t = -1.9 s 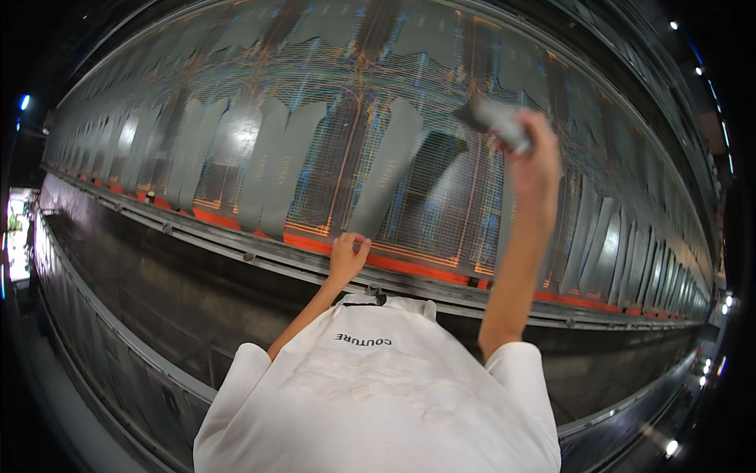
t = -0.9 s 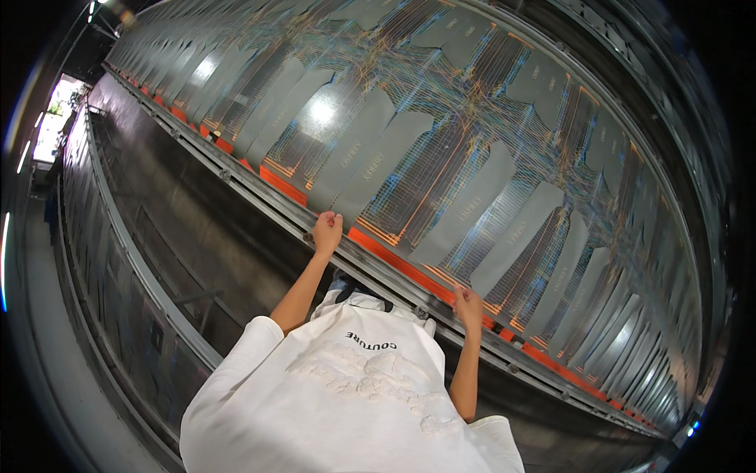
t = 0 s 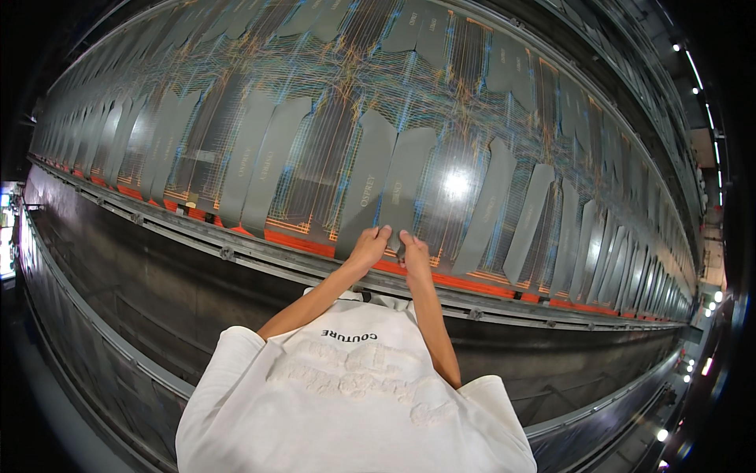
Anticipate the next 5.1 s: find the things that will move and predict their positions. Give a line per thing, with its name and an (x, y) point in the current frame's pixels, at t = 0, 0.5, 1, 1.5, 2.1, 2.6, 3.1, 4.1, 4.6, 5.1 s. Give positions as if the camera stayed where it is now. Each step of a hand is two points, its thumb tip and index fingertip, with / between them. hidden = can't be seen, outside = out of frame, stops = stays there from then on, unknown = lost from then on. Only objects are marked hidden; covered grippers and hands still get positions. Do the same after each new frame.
gray Osprey fabric strip: (403, 184) (433, 165) (415, 188) stops
gray Osprey fabric strip: (367, 186) (367, 186) (367, 186) (368, 183) (377, 155) (370, 166) (363, 165) stops
gray Osprey fabric strip: (270, 163) (270, 163) (270, 163) (270, 163) (270, 163) (270, 163) (270, 163) (245, 143) (273, 162) (280, 170)
left hand: (389, 227)/(385, 241) (408, 227)/(399, 245) (354, 245)/(344, 245) (350, 233)/(351, 245) (364, 208)/(346, 232) (347, 232)/(336, 244) (250, 216)/(250, 223) (215, 166)/(212, 191) (251, 215)/(250, 229) (227, 205)/(224, 206)
right hand: (404, 232)/(400, 242) (432, 234)/(429, 258) (407, 259)/(426, 253) (365, 239)/(362, 252) (387, 210)/(383, 245) (363, 233)/(362, 249) (310, 240)/(310, 250) (228, 172)/(231, 196) (268, 216)/(265, 227) (286, 228)/(300, 228)

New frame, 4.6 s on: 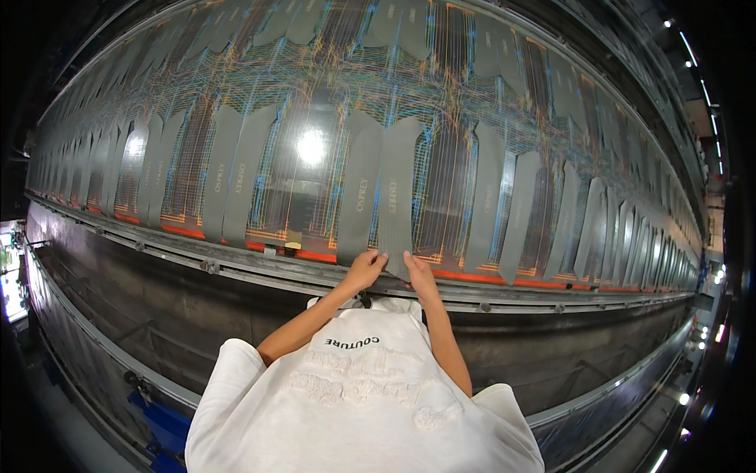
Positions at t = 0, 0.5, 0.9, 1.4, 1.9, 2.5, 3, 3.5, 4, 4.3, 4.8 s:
gray Osprey fabric strip: (397, 193) (395, 198) (397, 201) (405, 190) (455, 209) (487, 88) (409, 181) stops
gray Osprey fabric strip: (360, 189) (360, 189) (362, 192) (374, 164) (359, 47) (354, 70) (364, 178) stops
gray Osprey fabric strip: (244, 175) (244, 175) (244, 175) (244, 175) (244, 175) (244, 175) (244, 175) (244, 175) (244, 175) (242, 164) (205, 161)
left hand: (385, 252)/(380, 265) (341, 241)/(333, 241) (355, 237)/(355, 247) (359, 159)/(370, 169) outside/(368, 14) (345, 55)/(344, 51) (346, 247)/(335, 233) (257, 243)/(259, 243) (233, 223)/(235, 229) (240, 222)/(236, 232) (199, 191)/(200, 209)
right hand: (408, 252)/(398, 262) (412, 258)/(423, 256) (398, 265)/(405, 269) (413, 234)/(407, 243) (505, 220)/(482, 213) (515, 84)/(502, 82) (409, 251)/(402, 259) (344, 253)/(345, 261) (246, 228)/(249, 232) (242, 228)/(244, 238) (206, 194)/(204, 205)

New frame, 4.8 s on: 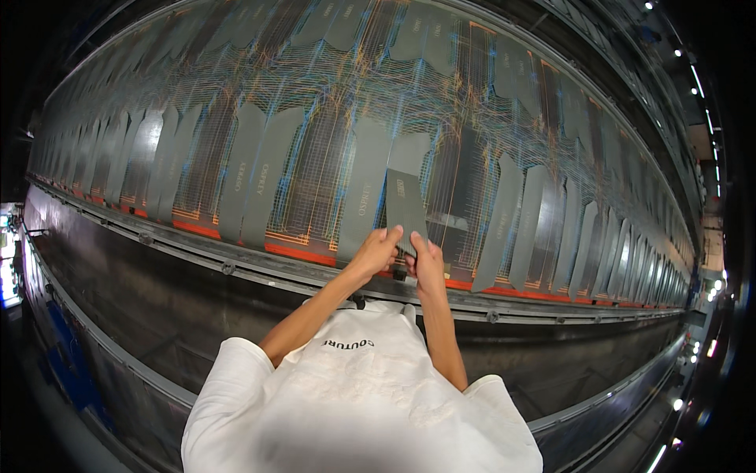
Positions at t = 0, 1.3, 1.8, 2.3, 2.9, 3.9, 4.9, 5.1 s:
gray Osprey fabric strip: (405, 195) (456, 135) (411, 190) stops
gray Osprey fabric strip: (266, 177) (266, 177) (266, 177) (266, 177) (266, 177) (266, 177) (261, 164) (241, 154)
left hand: (399, 227)/(396, 247) (449, 156)/(448, 159) (341, 248)/(332, 247) (355, 236)/(354, 249) (361, 221)/(351, 244) (259, 234)/(260, 239) (236, 204)/(239, 220) (205, 186)/(208, 207)
right hand: (416, 234)/(410, 244) (474, 166)/(462, 164) (412, 254)/(409, 260) (365, 248)/(361, 263) (375, 224)/(379, 246) (346, 248)/(355, 246) (248, 205)/(247, 215) (223, 186)/(231, 197)

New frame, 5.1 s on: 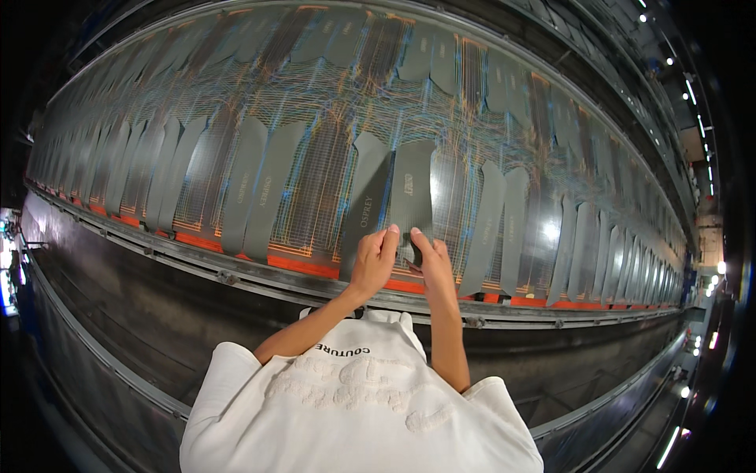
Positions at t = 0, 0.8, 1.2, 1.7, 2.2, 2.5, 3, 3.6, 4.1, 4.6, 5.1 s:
gray Osprey fabric strip: (365, 201) (365, 201) (366, 200) (380, 185) (367, 194) stops
gray Osprey fabric strip: (269, 190) (269, 190) (269, 190) (269, 190) (269, 190) (269, 190) (272, 188) (243, 165) (276, 172) stops
gray Osprey fabric strip: (242, 186) (242, 186) (242, 186) (242, 186) (242, 186) (242, 186) (242, 186) (242, 186) (242, 186) (249, 180) (217, 164)
left hand: (395, 227)/(390, 250) (349, 258)/(338, 260) (358, 253)/(355, 262) (365, 201)/(361, 220) (343, 249)/(332, 261) (276, 245)/(270, 249) (264, 232)/(267, 243) (218, 196)/(219, 215) (255, 230)/(252, 236) (238, 231)/(237, 241) (203, 192)/(207, 208)
right hand: (419, 230)/(415, 240) (391, 268)/(402, 267) (367, 255)/(369, 270) (390, 213)/(393, 241) (362, 257)/(370, 272) (339, 265)/(352, 270) (273, 235)/(263, 248) (230, 199)/(235, 220) (276, 234)/(292, 236) (248, 233)/(250, 243) (213, 196)/(212, 213)

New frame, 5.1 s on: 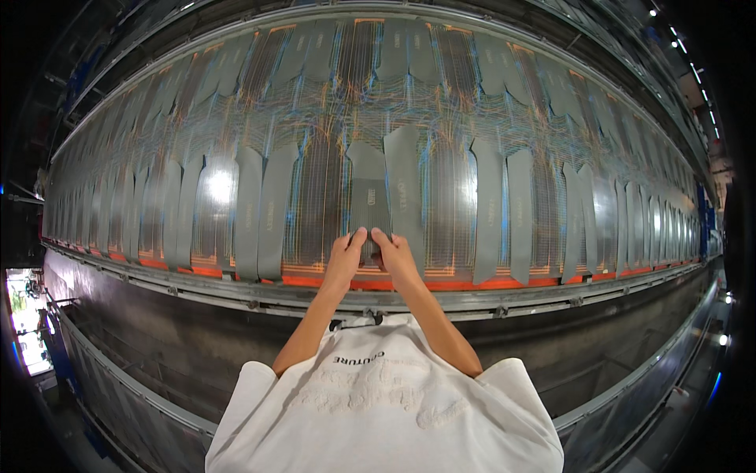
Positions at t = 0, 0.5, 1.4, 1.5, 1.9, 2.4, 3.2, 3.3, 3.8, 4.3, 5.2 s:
gray Osprey fabric strip: (275, 210) (275, 210) (275, 210) (275, 212) (261, 209) (273, 181) (276, 204) stops
gray Osprey fabric strip: (248, 213) (248, 213) (248, 213) (248, 213) (248, 213) (248, 213) (265, 208) (261, 208) (222, 208) (252, 204) (254, 205)
left hand: (364, 233)/(365, 249) (359, 258)/(353, 271) (267, 269)/(265, 271) (273, 266)/(277, 273) (256, 247)/(258, 261) (257, 235)/(260, 250) (256, 259)/(253, 269) (254, 259)/(254, 269) (200, 221)/(204, 239) (241, 259)/(239, 268) (185, 248)/(186, 256)
right hand: (376, 236)/(377, 254) (369, 255)/(372, 271) (292, 268)/(295, 273) (284, 262)/(285, 270) (266, 248)/(269, 258) (267, 238)/(274, 253) (258, 262)/(266, 272) (259, 261)/(266, 273) (214, 224)/(219, 246) (260, 258)/(268, 270) (188, 241)/(189, 253)

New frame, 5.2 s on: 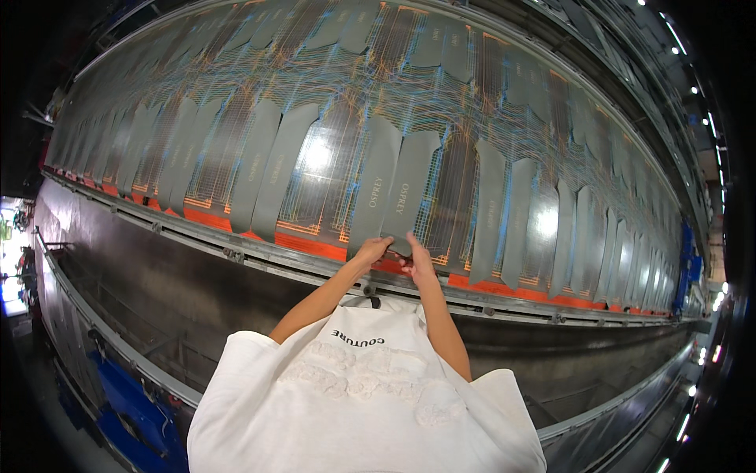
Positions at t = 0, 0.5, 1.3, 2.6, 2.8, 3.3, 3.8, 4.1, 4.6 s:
gray Osprey fabric strip: (408, 193) (416, 178) (414, 185) stops
gray Osprey fabric strip: (279, 170) (279, 170) (279, 170) (279, 170) (279, 170) (279, 170) (281, 164) (250, 116) (291, 157)
left hand: (392, 237)/(389, 248) (404, 213)/(397, 231) (352, 238)/(344, 243) (356, 233)/(346, 244) (341, 242)/(330, 253) (263, 216)/(259, 218) (264, 199)/(260, 213) (215, 149)/(212, 177) (271, 207)/(267, 219)
right hand: (416, 231)/(400, 245) (431, 221)/(428, 244) (402, 252)/(407, 250) (373, 240)/(371, 259) (364, 254)/(374, 272) (287, 226)/(287, 228) (271, 204)/(270, 213) (225, 157)/(222, 173) (286, 211)/(286, 222)

